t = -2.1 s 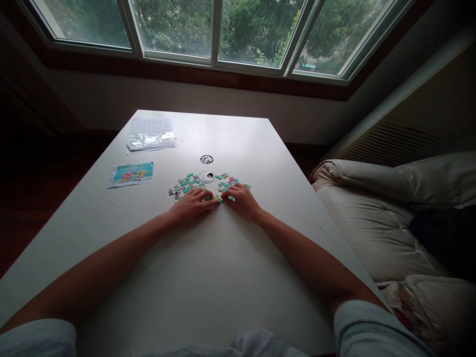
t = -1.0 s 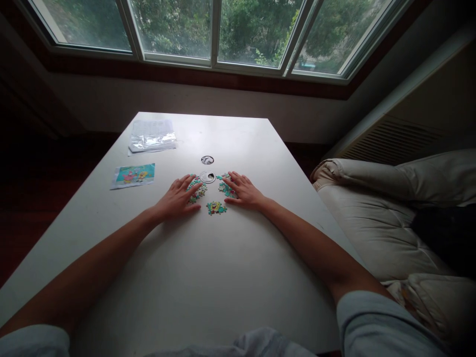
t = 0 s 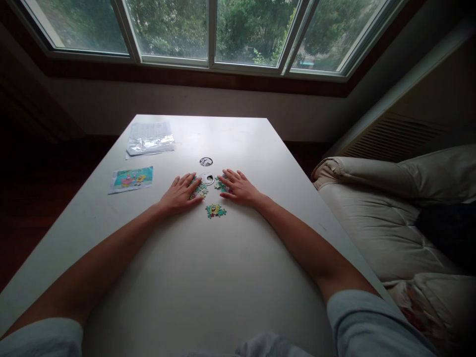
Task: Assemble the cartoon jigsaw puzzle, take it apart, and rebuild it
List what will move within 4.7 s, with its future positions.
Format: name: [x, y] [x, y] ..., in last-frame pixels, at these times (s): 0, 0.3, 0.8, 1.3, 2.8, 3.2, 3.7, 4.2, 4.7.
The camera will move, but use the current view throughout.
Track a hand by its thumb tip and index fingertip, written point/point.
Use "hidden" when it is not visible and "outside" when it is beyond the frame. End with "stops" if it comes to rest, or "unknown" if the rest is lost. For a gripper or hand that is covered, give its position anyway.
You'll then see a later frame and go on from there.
left hand: [202, 198]/[202, 179] [193, 186]/[197, 175] [182, 179]/[191, 173] unknown
right hand: [220, 196]/[218, 178] [218, 200]/[214, 187] unknown

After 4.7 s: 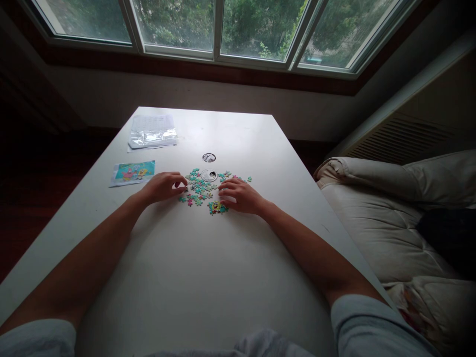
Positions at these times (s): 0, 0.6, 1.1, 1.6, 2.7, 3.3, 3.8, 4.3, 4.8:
partly assembled cartoon puzzle section: [218, 208] [216, 207] [220, 198] stops
small teal jigsaw piece: hidden hidden [199, 190] [212, 189] hidden hidden hidden hidden hidden
left hand: [186, 188]/[187, 187] [186, 191]/[186, 187] [199, 192]/[201, 192] [214, 193]/[211, 188] [212, 206]/[217, 206] [212, 206]/[220, 205] [212, 203]/[221, 203] stops
right hand: [222, 203]/[219, 199] [220, 210]/[215, 202] [221, 202]/[216, 194] [220, 199]/[214, 194] [228, 190]/[226, 192] [224, 202]/[225, 205] [222, 202]/[222, 204] stops

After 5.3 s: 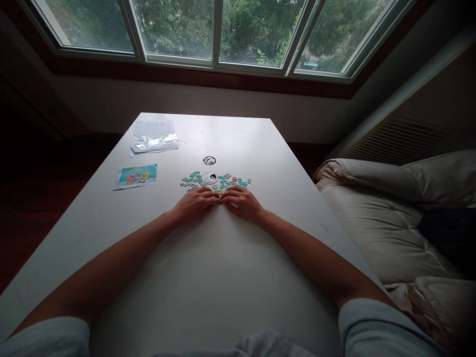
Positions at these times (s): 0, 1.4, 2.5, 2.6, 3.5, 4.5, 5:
small teal jigsaw piece: hidden [191, 190] [193, 190] [192, 190] [214, 189] [218, 193] hidden
left hand: [214, 205]/[225, 203] [191, 190]/[190, 192] [190, 193]/[193, 192] [190, 194]/[192, 192] [217, 191]/[211, 190] [217, 195]/[217, 197] [214, 198]/[213, 201]
right hand: [226, 203]/[221, 204] [228, 200]/[225, 201] [228, 200]/[224, 201] [228, 200]/[224, 202] [225, 198]/[220, 195] [226, 196]/[225, 199] [225, 197]/[223, 199]

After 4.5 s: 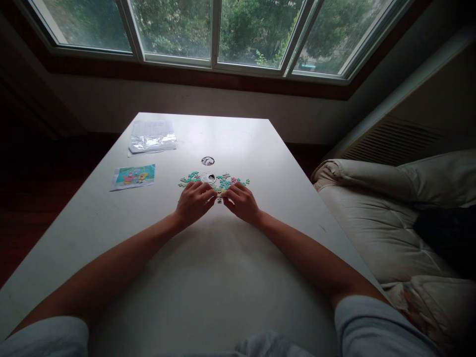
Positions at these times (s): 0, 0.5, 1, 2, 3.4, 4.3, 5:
left hand: [215, 196]/[215, 198] [212, 199]/[211, 202] [214, 201]/[212, 204] [212, 202]/[214, 204] [216, 201]/[216, 200] [218, 208]/[222, 207] [190, 185]/[192, 184]

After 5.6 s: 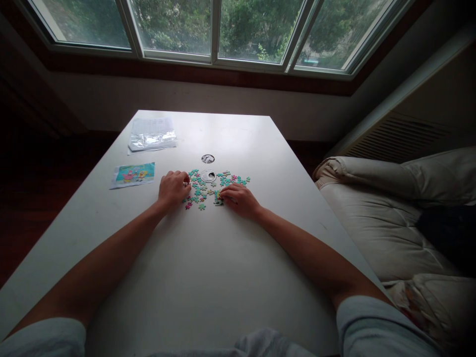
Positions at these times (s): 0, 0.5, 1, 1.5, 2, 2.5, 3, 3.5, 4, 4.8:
small patterned jigsaw piece: [190, 184] [200, 184] [211, 193] [214, 199] [215, 200] [216, 202] [216, 202] hidden hidden hidden
left hand: [189, 184]/[190, 183] [200, 184]/[201, 182] [210, 194]/[212, 193] [213, 198]/[214, 199] [214, 199]/[215, 201] [211, 208]/[217, 206] [211, 210]/[218, 206] [209, 213]/[216, 210] [210, 214]/[217, 211] [214, 216]/[219, 211]

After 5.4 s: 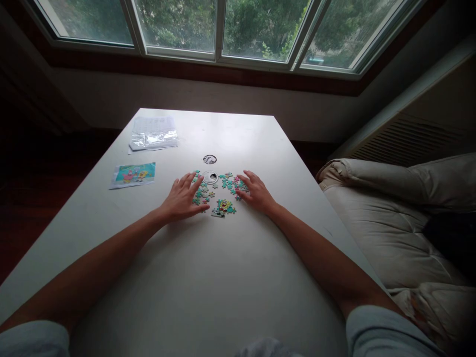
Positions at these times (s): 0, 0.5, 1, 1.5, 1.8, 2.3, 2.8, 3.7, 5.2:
small pink and yellow jigsaw piece: [211, 194] [211, 194] [211, 194] [208, 194] [208, 195] [213, 191] [214, 200] [214, 204] [213, 205]
left hand: [208, 206]/[204, 178] [206, 201]/[206, 176] [196, 187]/[203, 176] [198, 190]/[203, 177] [197, 189]/[203, 179] [199, 190]/[205, 184] [210, 220]/[213, 222] unknown
right hand: [237, 191]/[237, 176] [233, 186]/[233, 173] [223, 192]/[220, 188] [207, 200]/[208, 198] [210, 200]/[208, 198] [217, 193]/[214, 193] [218, 202]/[216, 203] [214, 203]/[214, 204] [219, 203]/[218, 201]

